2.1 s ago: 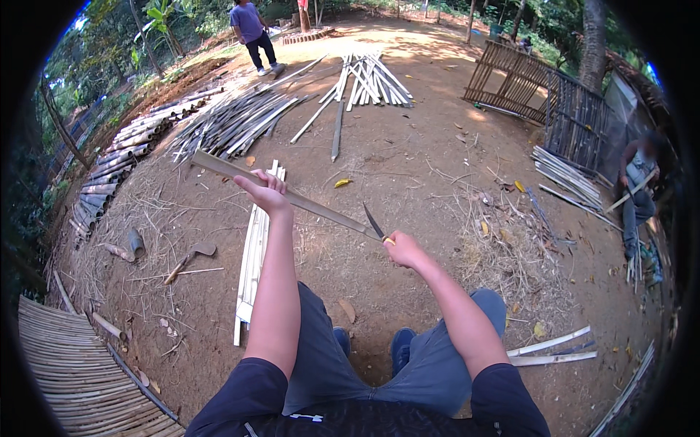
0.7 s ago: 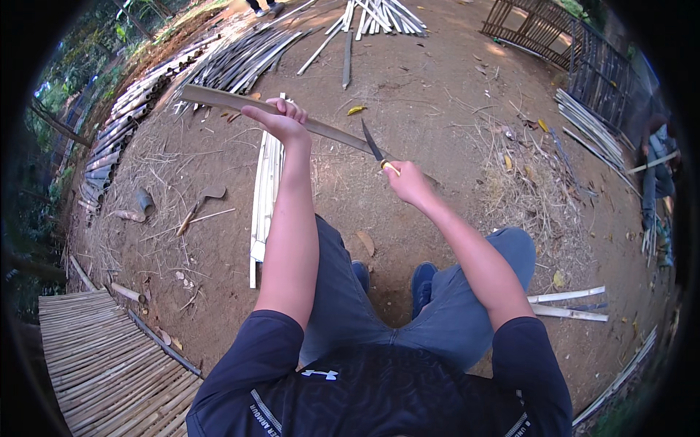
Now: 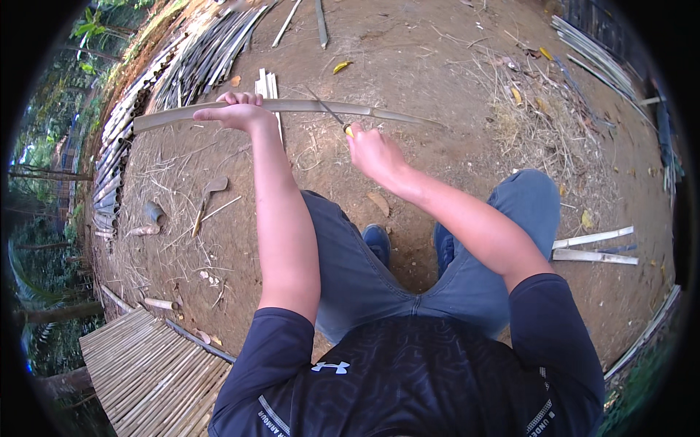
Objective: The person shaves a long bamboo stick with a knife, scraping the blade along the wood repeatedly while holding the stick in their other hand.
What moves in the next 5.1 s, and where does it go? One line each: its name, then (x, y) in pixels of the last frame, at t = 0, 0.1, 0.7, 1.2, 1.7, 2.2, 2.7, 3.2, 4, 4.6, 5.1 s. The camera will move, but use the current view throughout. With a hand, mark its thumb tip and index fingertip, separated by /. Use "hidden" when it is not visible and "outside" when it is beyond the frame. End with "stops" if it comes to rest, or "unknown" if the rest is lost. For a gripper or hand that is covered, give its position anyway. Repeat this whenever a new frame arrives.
long flat bamboo stick: (301, 105) (301, 103) (309, 102) (315, 103) (314, 106) (318, 104) (316, 104) (305, 103) (315, 65) outside (456, 26)
knife with yellow handle: (335, 116) (333, 116) (341, 107) (364, 109) (355, 111) (375, 113) (382, 113) (401, 116) (410, 61) (451, 40) (487, 49)
left hand: (192, 121)/(231, 104) (193, 120)/(233, 103) (194, 117)/(236, 100) (192, 120)/(233, 102) (192, 121)/(230, 103) (190, 122)/(230, 103) (190, 123)/(229, 104) (193, 119)/(234, 99) (280, 59)/(319, 59) (308, 49)/(326, 48) (342, 52)/(359, 71)
right hand: (355, 136)/(361, 132) (351, 138)/(357, 133) (368, 128)/(363, 116) (378, 127)/(375, 124) (381, 134)/(374, 124) (395, 136)/(390, 137) (397, 133)/(395, 134) (408, 133)/(412, 136) (386, 103)/(399, 89) (410, 68)/(428, 61) (438, 57)/(457, 56)

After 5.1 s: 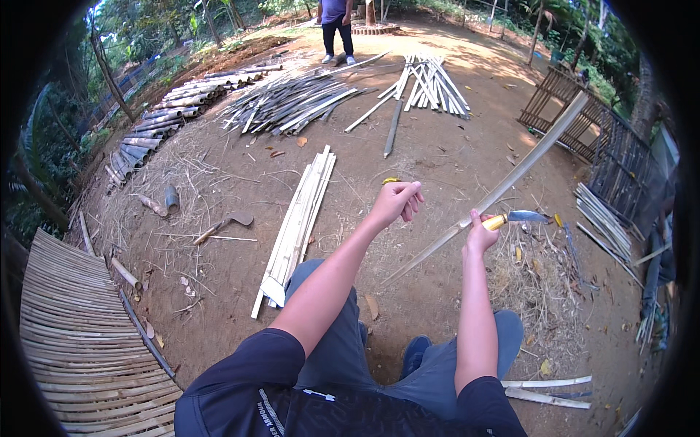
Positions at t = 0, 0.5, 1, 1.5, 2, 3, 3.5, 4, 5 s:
long flat bamboo stick: (498, 192) (500, 215) (424, 181) (390, 179) (369, 205) (377, 210) stops
knife with yellow handle: (512, 217) (524, 234) (479, 233) (452, 244) (415, 248) (414, 262) (407, 260) (407, 264) (415, 276)
left hand: (419, 184)/(421, 203) (426, 195)/(426, 208) (431, 194)/(421, 186) (414, 178)/(411, 192) (340, 157)/(345, 174) (350, 161)/(350, 179) (337, 160)/(339, 179) (338, 160)/(339, 179) (345, 160)/(345, 177)
right hand: (474, 212)/(488, 216) (493, 212)/(502, 220) (479, 211)/(481, 211) (437, 234)/(437, 237) (413, 258)/(418, 262) (408, 272)/(409, 275) (398, 268)/(400, 271) (400, 273)/(401, 276) (410, 285)/(413, 287)

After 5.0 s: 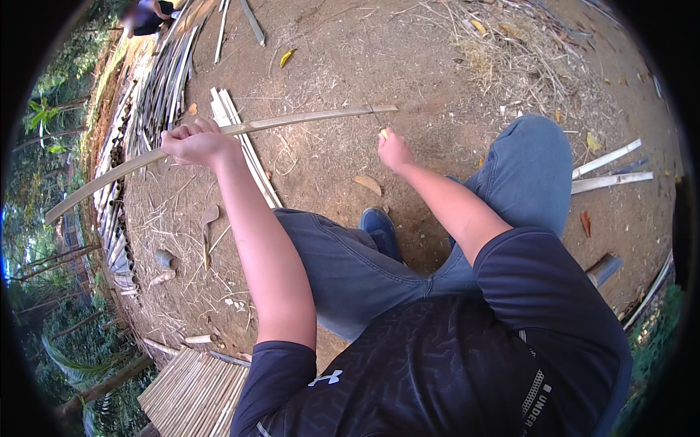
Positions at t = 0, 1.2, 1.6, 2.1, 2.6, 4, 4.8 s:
knife with yellow handle: (378, 123) (403, 124) (395, 123) (400, 116) (402, 118) (404, 107) (391, 120)
right hand: (381, 137)/(387, 134) (391, 138)/(395, 141) stops

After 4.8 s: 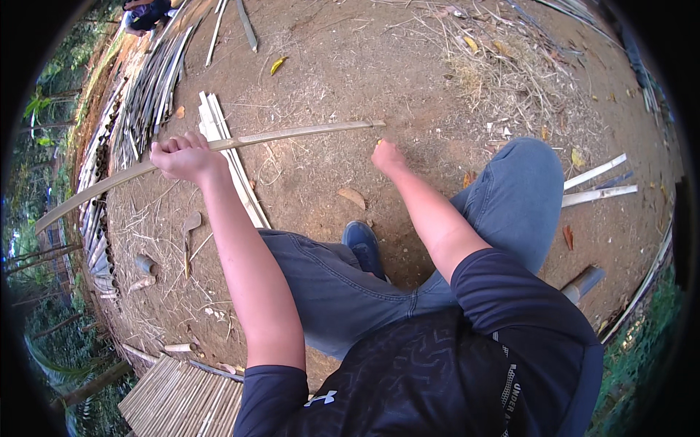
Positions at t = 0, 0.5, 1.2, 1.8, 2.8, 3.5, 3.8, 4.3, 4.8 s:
long flat bamboo stick: (236, 142) (227, 151) (235, 138) (238, 136) (234, 137) (234, 142) (246, 121) (250, 132) (251, 128)
knife with yellow handle: (377, 133) (371, 133) (377, 135) (387, 133) (388, 136) (386, 128) (412, 95) (334, 123) (358, 122)
left hand: (156, 147)/(173, 160) (153, 151)/(170, 163) (155, 145)/(171, 156) (156, 142)/(171, 150) (155, 143)/(171, 151) (160, 142)/(179, 149) (167, 120)/(202, 115) (162, 119)/(207, 123) (192, 99)/(204, 125)
right hand: (380, 151)/(384, 149) (376, 146)/(382, 145) (374, 152)/(378, 151) (379, 149)/(380, 149) (377, 156)/(378, 159) (371, 145)/(367, 148) (404, 114)/(400, 120) (352, 142)/(361, 142) (361, 142)/(369, 139)

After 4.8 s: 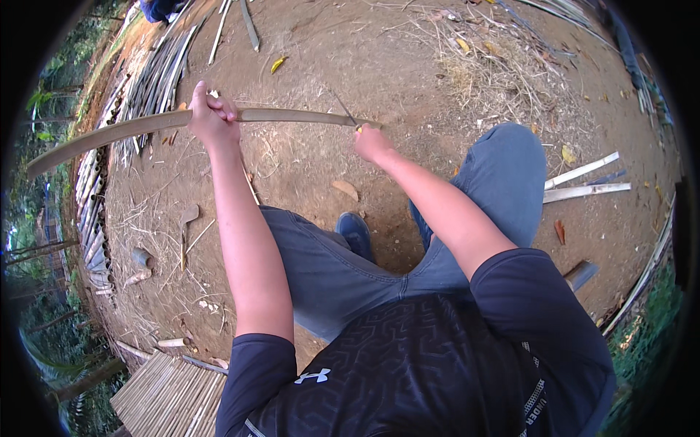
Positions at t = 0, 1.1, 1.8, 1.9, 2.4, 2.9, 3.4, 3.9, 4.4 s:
knife with yellow handle: (351, 117) (320, 119) (366, 133) (350, 126) (353, 128) (362, 134) (366, 131) (374, 136) (354, 129)
right hand: (354, 135)/(361, 133) (337, 141)/(347, 139) (366, 144)/(372, 148) (358, 147)/(363, 149) (359, 145)/(364, 147) (365, 150)/(369, 150) (370, 149)/(374, 148) (374, 148)/(379, 149) (363, 140)/(367, 138)

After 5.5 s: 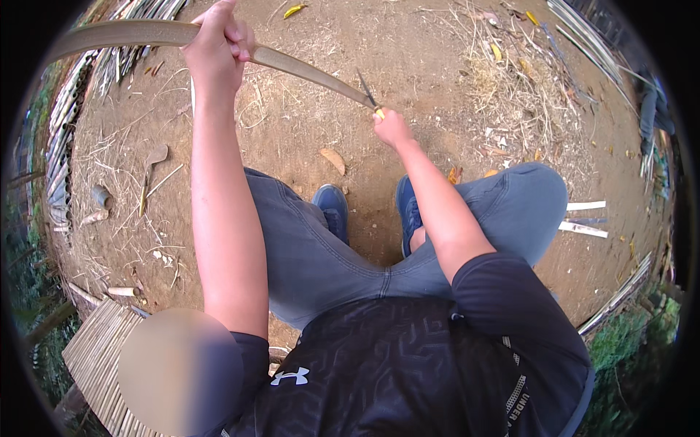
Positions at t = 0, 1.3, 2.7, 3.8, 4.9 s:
long flat bamboo stick: (269, 58) (239, 55) (207, 81) (220, 37) (229, 24)
knife with yellow handle: (371, 98) (393, 78) (380, 108) (408, 15) (451, 16)
left hand: (225, 5)/(222, 39) (164, 15)/(194, 19) (119, 64)/(137, 71) (174, 17)/(193, 6) outside
right hand: (378, 122)/(384, 119) (390, 90)/(386, 107) (381, 116)/(382, 124) (422, 27)/(425, 33) (461, 29)/(462, 37)

